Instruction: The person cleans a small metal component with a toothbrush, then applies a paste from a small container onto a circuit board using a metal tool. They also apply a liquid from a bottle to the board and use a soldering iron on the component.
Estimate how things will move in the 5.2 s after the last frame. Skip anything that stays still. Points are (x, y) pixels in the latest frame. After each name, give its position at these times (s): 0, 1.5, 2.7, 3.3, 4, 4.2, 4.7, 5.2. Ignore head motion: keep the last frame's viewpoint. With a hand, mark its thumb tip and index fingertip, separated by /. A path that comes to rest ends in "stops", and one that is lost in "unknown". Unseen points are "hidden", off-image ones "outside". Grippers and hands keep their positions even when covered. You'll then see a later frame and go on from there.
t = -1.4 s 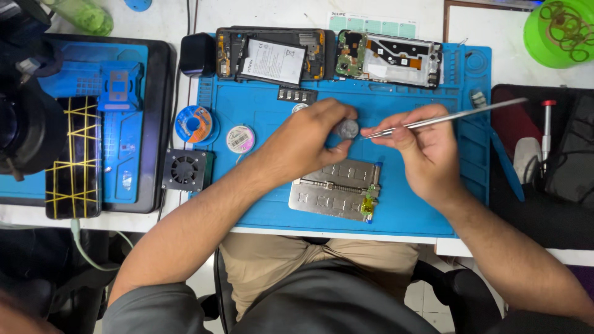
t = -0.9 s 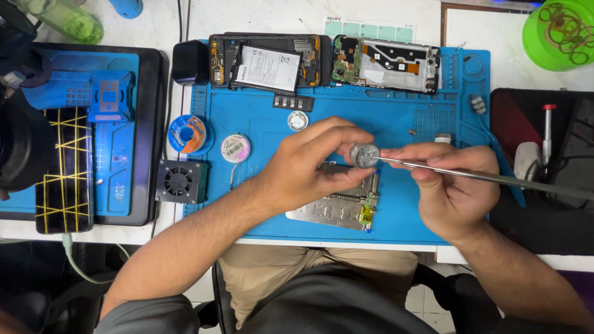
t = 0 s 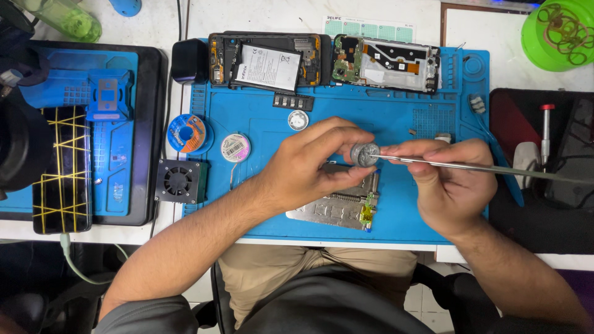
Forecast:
small round jar of grey paste: (366, 155) (342, 123) hidden hidden hidden hidden hidden hidden
long thin metal tool: (483, 169) (444, 189) (536, 279) (524, 303) (514, 292) (513, 289) (513, 285) (507, 263)
metal clamp plate with small circuit board: (332, 197) (337, 207) (334, 249) (345, 247) (350, 215) (348, 209) (342, 212) (337, 217)
left hand: (369, 174)/(371, 138) (326, 216)/(310, 160) (247, 213)/(317, 126) (260, 194)/(338, 113) (280, 181)/(346, 108) (282, 180)/(344, 107) (278, 188)/(344, 109) (273, 200)/(337, 112)
right hand: (416, 166)/(435, 155) (419, 186)/(414, 187) (506, 271)/(508, 253) (495, 292)/(519, 271) (477, 280)/(505, 261) (476, 277)/(505, 261) (473, 271)/(498, 254) (473, 247)/(508, 242)

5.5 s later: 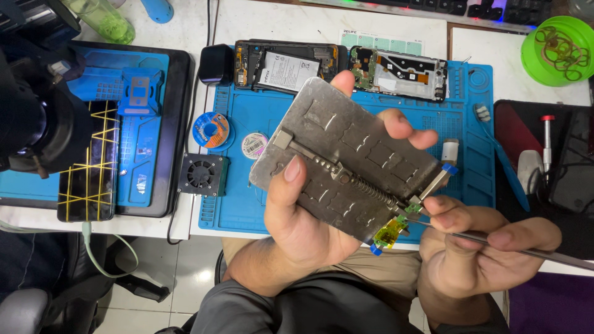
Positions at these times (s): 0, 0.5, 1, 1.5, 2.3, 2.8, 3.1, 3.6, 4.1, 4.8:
long thin metal tool: (499, 243) (501, 245) (505, 242) (503, 248) (501, 258) stops
right hand: (468, 228)/(499, 225) (466, 225)/(498, 226) (471, 228)/(504, 225) (481, 241)/(505, 229) (462, 241)/(495, 234) (461, 233)/(492, 233) (461, 242)/(492, 238) (467, 239)/(499, 237) (482, 250)/(507, 234) (473, 248)/(504, 235)

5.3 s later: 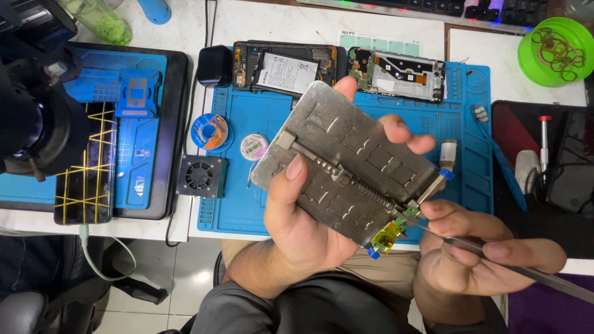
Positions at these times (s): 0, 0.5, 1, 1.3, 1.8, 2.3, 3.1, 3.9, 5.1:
small round jar of grey paste: hidden hidden hidden hidden hidden (344, 119) (344, 119) (344, 119) (389, 137)
long thin metal tool: (503, 260) (504, 258) (503, 260) (505, 258) (526, 264) (537, 209) (463, 158) (385, 184) (525, 140)
metal clamp plate with small circuit board: (350, 167) (353, 167) (350, 166) (352, 167) (354, 183) (286, 201) (321, 213) (329, 197) (355, 220)
left hand: (294, 161)/(348, 99) (296, 160)/(349, 99) (293, 159)/(348, 93) (294, 161)/(348, 99) (285, 161)/(343, 101) (255, 176)/(274, 141) (268, 165)/(316, 99) (324, 190)/(305, 151) (379, 159)/(388, 120)
right hand: (463, 244)/(498, 236) (462, 242)/(495, 238) (468, 251)/(489, 236) (466, 240)/(497, 236) (488, 244)/(530, 243) (521, 168)/(511, 158) (439, 146)/(461, 136) (354, 223)/(369, 175) (477, 143)/(493, 133)

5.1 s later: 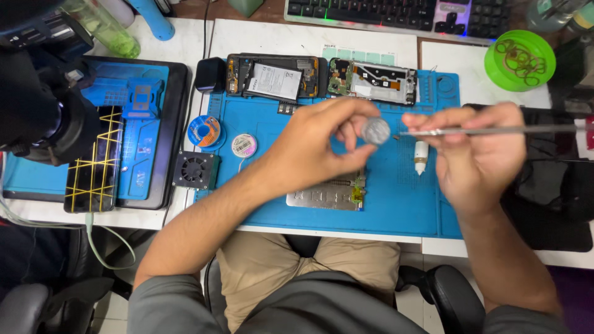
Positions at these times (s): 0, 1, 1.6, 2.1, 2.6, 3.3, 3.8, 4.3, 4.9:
small round jar of grey paste: (375, 131) (394, 176) (387, 171) (334, 138) (344, 145) stops
long thin metal tool: (492, 131) (494, 204) (493, 185) (449, 121) (424, 175) (454, 176) (504, 256) (494, 270) (501, 279)
metal clamp plate with small circuit board: (326, 186) (326, 186) (326, 186) (326, 186) (321, 213) hidden hidden hidden hidden
left hand: (367, 152)/(373, 116) (382, 199)/(396, 162) (375, 196)/(387, 160) (331, 151)/(334, 125) (310, 196)/(305, 160) (312, 211)/(291, 139) (314, 208)/(324, 126) (320, 209)/(328, 125) (321, 210)/(332, 131)
right hand: (451, 135)/(466, 126) (440, 187)/(464, 179) (445, 174)/(463, 163) (417, 124)/(423, 122) (402, 172)/(404, 168) (436, 176)/(436, 177) (473, 246)/(495, 231) (457, 258)/(484, 241) (452, 271)/(481, 256)

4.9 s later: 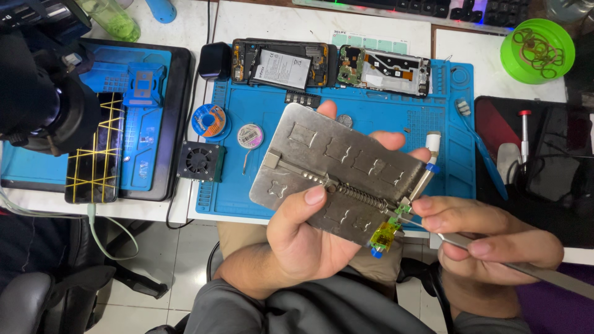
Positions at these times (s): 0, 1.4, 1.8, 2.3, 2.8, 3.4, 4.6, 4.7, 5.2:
left hand: (320, 185)/(332, 107) (321, 187)/(335, 110) (323, 184)/(336, 111) (324, 182)/(339, 112) (323, 182)/(338, 112) (322, 183)/(339, 108) (325, 185)/(342, 108) (324, 185)/(342, 112) (326, 185)/(342, 113)
right hand: (450, 249)/(479, 234) (454, 238)/(482, 222) (451, 239)/(483, 223) (474, 246)/(488, 224) (451, 241)/(481, 223) (454, 239)/(481, 222) (453, 242)/(484, 228) stops

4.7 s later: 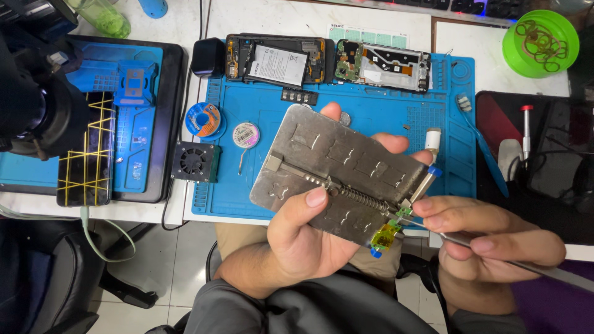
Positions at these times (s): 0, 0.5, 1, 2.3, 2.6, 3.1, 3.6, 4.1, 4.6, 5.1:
small round jar of grey paste: (345, 119) (345, 119) (345, 119) (345, 119) (345, 119) (345, 119) (345, 119) (345, 119) (345, 119) (330, 118)
long thin metal tool: (498, 253) (500, 254) (499, 254) (412, 143) (401, 138) (403, 139) (404, 140) (402, 139) (426, 128) (401, 110)
metal clamp plate with small circuit board: (341, 180) (341, 180) (341, 180) (308, 162) stops
left hand: (319, 188)/(337, 111) (322, 188)/(337, 113) (322, 186)/(337, 111) (278, 166)/(262, 160) (284, 166)/(285, 151) (283, 164)/(284, 154) (282, 164)/(285, 154) (282, 165)/(284, 155) (278, 151)/(275, 137) (329, 135)/(329, 108)
right hand: (453, 241)/(484, 223) (455, 242)/(487, 226) (455, 239)/(482, 223) (387, 155)/(391, 145) (373, 154)/(380, 147) (370, 154)/(377, 150) (369, 155)/(377, 151) (369, 156)/(377, 149) (395, 140)/(401, 133) (368, 120)/(373, 110)

